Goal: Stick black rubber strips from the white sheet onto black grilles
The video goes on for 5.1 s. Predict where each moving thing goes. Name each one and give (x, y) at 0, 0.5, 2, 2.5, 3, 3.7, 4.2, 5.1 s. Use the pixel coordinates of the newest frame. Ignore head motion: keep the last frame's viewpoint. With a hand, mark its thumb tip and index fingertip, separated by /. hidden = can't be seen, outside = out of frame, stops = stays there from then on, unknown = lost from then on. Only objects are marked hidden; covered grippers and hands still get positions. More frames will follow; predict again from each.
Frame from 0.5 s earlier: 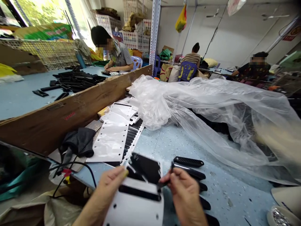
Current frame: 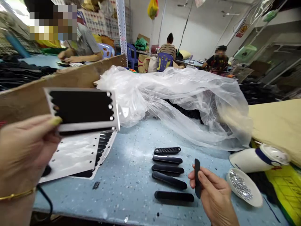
white backing sheet with black strips: (108, 163) (108, 140) stops
black rubber strip: (198, 178) (187, 157) (165, 155) (164, 155) (163, 156) (162, 157) (163, 156) (166, 155)
black rubber strip: (107, 171) (104, 150) stops
black oblong grille: (167, 151) (167, 151) (164, 154) (164, 158) (163, 159) (162, 160) (163, 159) (166, 157)
right hand: (198, 174)/(195, 168) (183, 155)/(182, 157) (167, 155)/(165, 153) (169, 154)/(166, 153) (168, 153)/(165, 154) (166, 155)/(164, 156) (166, 155)/(165, 155) (183, 143)/(179, 144)

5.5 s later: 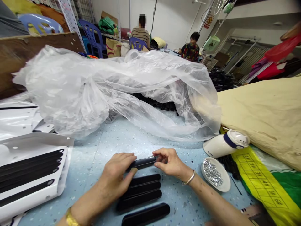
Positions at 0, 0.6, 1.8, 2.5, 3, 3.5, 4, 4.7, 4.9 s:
black rubber strip: (142, 161) (148, 164) (147, 166) (145, 162) (142, 161) (142, 161) (142, 161) (140, 166) (139, 168)
black oblong grille: (142, 164) (148, 167) (147, 168) (145, 164) (142, 163) (142, 163) (142, 163) (140, 167) (139, 170)
left hand: (133, 166)/(138, 159) (146, 165)/(153, 161) (148, 164)/(154, 166) (146, 169)/(154, 164) (149, 192)/(153, 172) (133, 200)/(134, 176) (120, 207)/(120, 181) (125, 187)/(126, 169) (122, 191)/(121, 169)
right hand: (154, 164)/(151, 155) (154, 166)/(151, 159) (155, 163)/(151, 164) (153, 160)/(151, 160) (170, 193)/(175, 199) (169, 184)/(176, 192) (163, 185)/(174, 192) (161, 169)/(154, 171) (168, 169)/(160, 170)

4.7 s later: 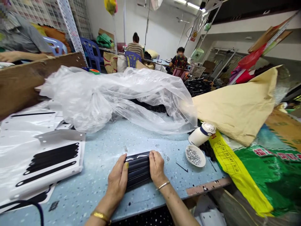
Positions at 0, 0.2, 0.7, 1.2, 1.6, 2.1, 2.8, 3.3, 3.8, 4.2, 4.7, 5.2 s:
white backing sheet with black strips: (51, 161) (51, 161) (51, 161) (51, 161) (51, 161) (51, 161) (51, 161) (51, 161) (51, 161) (51, 161) (51, 161) (49, 167)
black rubber strip: (138, 156) (137, 156) (136, 156) (138, 159) (138, 164) (133, 182) hidden hidden hidden hidden hidden hidden
black rubber strip: (46, 173) (46, 173) (46, 173) (46, 173) (46, 173) (46, 173) (46, 173) (46, 173) (46, 173) (46, 173) (46, 173) (52, 179)
black oblong grille: (138, 157) (137, 157) (136, 157) (139, 160) (138, 165) (133, 183) (131, 154) (134, 149) (131, 149) (132, 154) (133, 160) (125, 165)
black oblong grille: (139, 162) (138, 162) (139, 161) (138, 165) (138, 171) (136, 166) (134, 160) (134, 160) (131, 156) (133, 160) (134, 166) (124, 172)
black oblong grille: (139, 168) (139, 167) (140, 166) (138, 171) (137, 177) (135, 174) (133, 169) (133, 169) (133, 169) (133, 169) (134, 172) (124, 179)
black oblong grille: (139, 174) (139, 173) (141, 172) (138, 177) (137, 184) (136, 181) (134, 177) (133, 177) (133, 177) (133, 177) (134, 179) (124, 186)
black oblong grille: (139, 181) (139, 181) (142, 179) (138, 184) (135, 192) (134, 190) (132, 187) (132, 187) (132, 187) (132, 187) (135, 187) (123, 194)
left hand: (126, 163)/(127, 154) (125, 165)/(123, 153) (130, 182)/(133, 172) (122, 189)/(128, 158) (120, 189)/(128, 161) (120, 180)/(121, 178) (125, 158)/(129, 153) (124, 153)/(124, 155) (118, 161)/(121, 157) (121, 157)/(124, 150) (123, 169)/(123, 156) (37, 195)/(53, 177)
right hand: (152, 151)/(147, 155) (157, 151)/(153, 154) (155, 167)/(158, 178) (147, 173)/(147, 156) (151, 196)/(152, 161) (148, 173)/(145, 182) (143, 170)/(144, 179) (152, 162)/(151, 164) (146, 154)/(147, 159) (144, 149)/(142, 152) (147, 160)/(143, 156) (127, 171)/(124, 167)

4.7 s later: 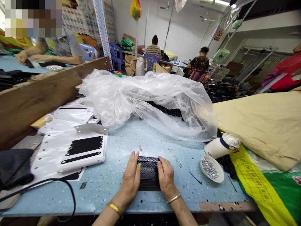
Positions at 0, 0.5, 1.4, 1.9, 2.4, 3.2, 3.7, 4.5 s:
white backing sheet with black strips: (85, 149) (87, 151) (93, 187) (91, 181) (93, 177) (97, 164) stops
black rubber strip: (81, 158) (87, 162) (90, 212) (92, 203) (116, 166) (148, 205) (165, 188) (145, 188)
black oblong grille: (148, 159) (142, 163) (150, 161) stops
black oblong grille: (149, 165) (141, 169) (150, 167) stops
black oblong grille: (149, 171) (141, 175) (150, 173) stops
black oblong grille: (149, 178) (141, 182) (150, 180) stops
black oblong grille: (149, 186) (140, 190) (150, 192) (150, 192) (150, 192) (150, 192) (150, 192) (145, 192)
left hand: (140, 166)/(140, 154) (76, 172)/(87, 161) outside/(69, 225) (69, 215)/(78, 216) (72, 203)/(73, 206) (136, 202)/(132, 210) (132, 191)/(131, 187) (132, 193)/(135, 187)
right hand: (162, 163)/(158, 158) (144, 169)/(142, 165) (98, 217)/(93, 206) (81, 213)/(78, 209) (111, 165)/(110, 167) (156, 211)/(153, 207) (170, 195)/(167, 192) (156, 193)/(152, 191)

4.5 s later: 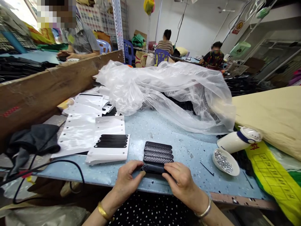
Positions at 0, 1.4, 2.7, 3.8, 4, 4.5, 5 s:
left hand: (142, 171)/(144, 166) (142, 170)/(144, 166) (142, 170)/(145, 166) (143, 169)/(148, 163) stops

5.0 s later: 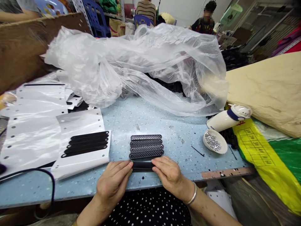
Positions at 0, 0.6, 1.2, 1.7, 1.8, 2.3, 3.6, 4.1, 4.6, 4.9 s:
white backing sheet with black strips: (84, 144) (84, 144) (84, 144) (84, 144) (84, 144) (84, 144) (84, 144) (78, 169) (81, 183) (84, 181)
black rubber strip: (143, 164) (148, 165) (148, 167) (149, 165) (149, 166) (143, 170) (130, 176) (139, 177) stops
black oblong grille: (143, 168) (148, 168) (148, 169) (149, 167) (149, 167) (143, 172) (131, 179) (140, 178) stops
left hand: (129, 169)/(136, 165) (131, 171)/(133, 165) (145, 170)/(143, 162) (148, 167)/(146, 167) (148, 168)/(146, 167) (131, 174)/(132, 162) unknown
right hand: (156, 168)/(150, 162) (163, 172)/(162, 161) (160, 171)/(158, 163) (157, 167)/(157, 166) (157, 167)/(157, 167) (161, 163)/(156, 162) (141, 171)/(139, 177) (83, 189)/(65, 187) (81, 206)/(78, 191) (67, 216)/(74, 194)

